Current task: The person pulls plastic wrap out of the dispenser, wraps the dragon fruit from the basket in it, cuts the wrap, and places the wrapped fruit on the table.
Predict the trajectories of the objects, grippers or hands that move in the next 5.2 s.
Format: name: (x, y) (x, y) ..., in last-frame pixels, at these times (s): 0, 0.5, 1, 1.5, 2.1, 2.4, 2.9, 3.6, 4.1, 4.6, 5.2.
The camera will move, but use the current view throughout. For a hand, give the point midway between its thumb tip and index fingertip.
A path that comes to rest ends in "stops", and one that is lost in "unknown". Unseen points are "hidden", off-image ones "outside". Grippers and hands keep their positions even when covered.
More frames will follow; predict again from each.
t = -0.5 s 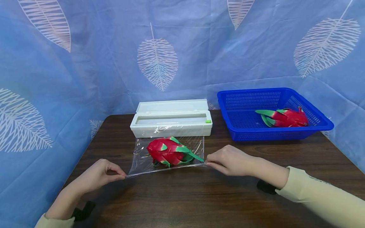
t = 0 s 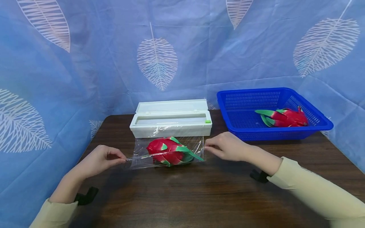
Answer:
red dragon fruit: (170, 152) (170, 152) (170, 152) (170, 152) (170, 152) (170, 152) (170, 152) (171, 152) (170, 152) (171, 147) (172, 144)
left hand: (129, 162) (137, 147) (153, 139) (158, 139) (159, 145) (159, 150) (159, 148) (160, 142) (161, 141) (163, 135) (164, 133)
right hand: (210, 151) (205, 140) (193, 141) (189, 145) (187, 143) (186, 147) (184, 146) (184, 151) (184, 151) (185, 140) (186, 139)

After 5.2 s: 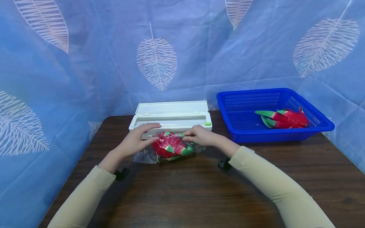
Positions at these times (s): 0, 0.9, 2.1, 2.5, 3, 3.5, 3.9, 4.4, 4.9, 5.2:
left hand: (164, 134) (171, 142) (170, 138) (170, 139) (170, 137) (172, 137) (171, 136) (171, 138) (151, 145) (145, 154)
right hand: (186, 140) (201, 139) (200, 140) (199, 141) (198, 138) (183, 137) (180, 140) (178, 142) stops

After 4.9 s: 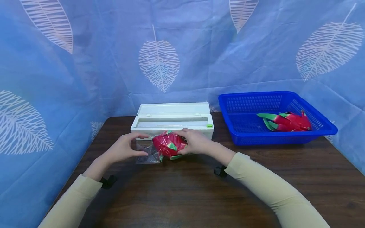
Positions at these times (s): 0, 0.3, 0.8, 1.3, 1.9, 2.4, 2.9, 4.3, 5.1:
red dragon fruit: (173, 145) (173, 145) (172, 145) (173, 145) (175, 143) (175, 144) (175, 144) (174, 150) (175, 153)
clear plastic wrap sheet: (169, 146) (169, 146) (169, 146) (171, 145) (174, 143) (174, 144) (174, 144) (175, 149) (177, 151)
left hand: (153, 146) (146, 155) (144, 151) (157, 137) (164, 140) (164, 140) (171, 134) (169, 143) (168, 146)
right hand: (179, 143) (178, 143) (179, 143) (179, 143) (181, 140) (181, 140) (181, 140) (207, 116) (209, 122)

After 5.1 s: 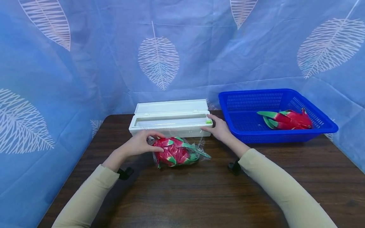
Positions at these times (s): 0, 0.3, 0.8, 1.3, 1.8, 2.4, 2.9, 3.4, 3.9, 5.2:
green slide cutter: (209, 122) (209, 122) (209, 122) (209, 122) (209, 122) (209, 122) (209, 122) (208, 121) (210, 122) (193, 123)
left hand: (169, 145) (167, 150) (167, 149) (167, 151) (169, 130) (185, 112) (201, 113) (210, 122) (213, 123) (197, 124)

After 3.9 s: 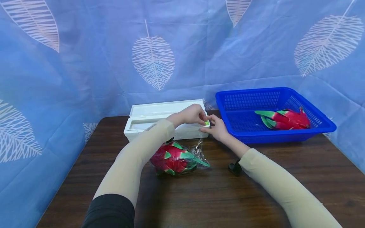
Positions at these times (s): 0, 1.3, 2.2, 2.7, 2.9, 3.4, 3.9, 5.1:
green slide cutter: (207, 123) (190, 125) (185, 126) (168, 127) (166, 127) (148, 128) (145, 128) (128, 129)
left hand: (210, 124) (194, 125) (190, 127) (173, 128) (171, 128) (153, 130) (150, 130) (135, 130)

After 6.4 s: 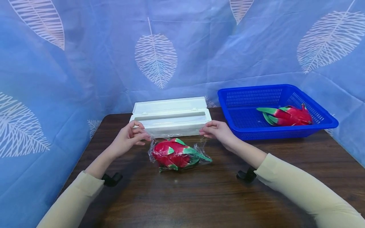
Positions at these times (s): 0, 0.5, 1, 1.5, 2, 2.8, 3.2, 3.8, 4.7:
left hand: (150, 135) (160, 152) (162, 150) (167, 152) (167, 153) (168, 153) (168, 152) (168, 143) (169, 138)
right hand: (206, 129) (201, 142) (197, 153) (198, 144) (201, 123) (187, 134) (187, 136) (186, 143) (188, 143)

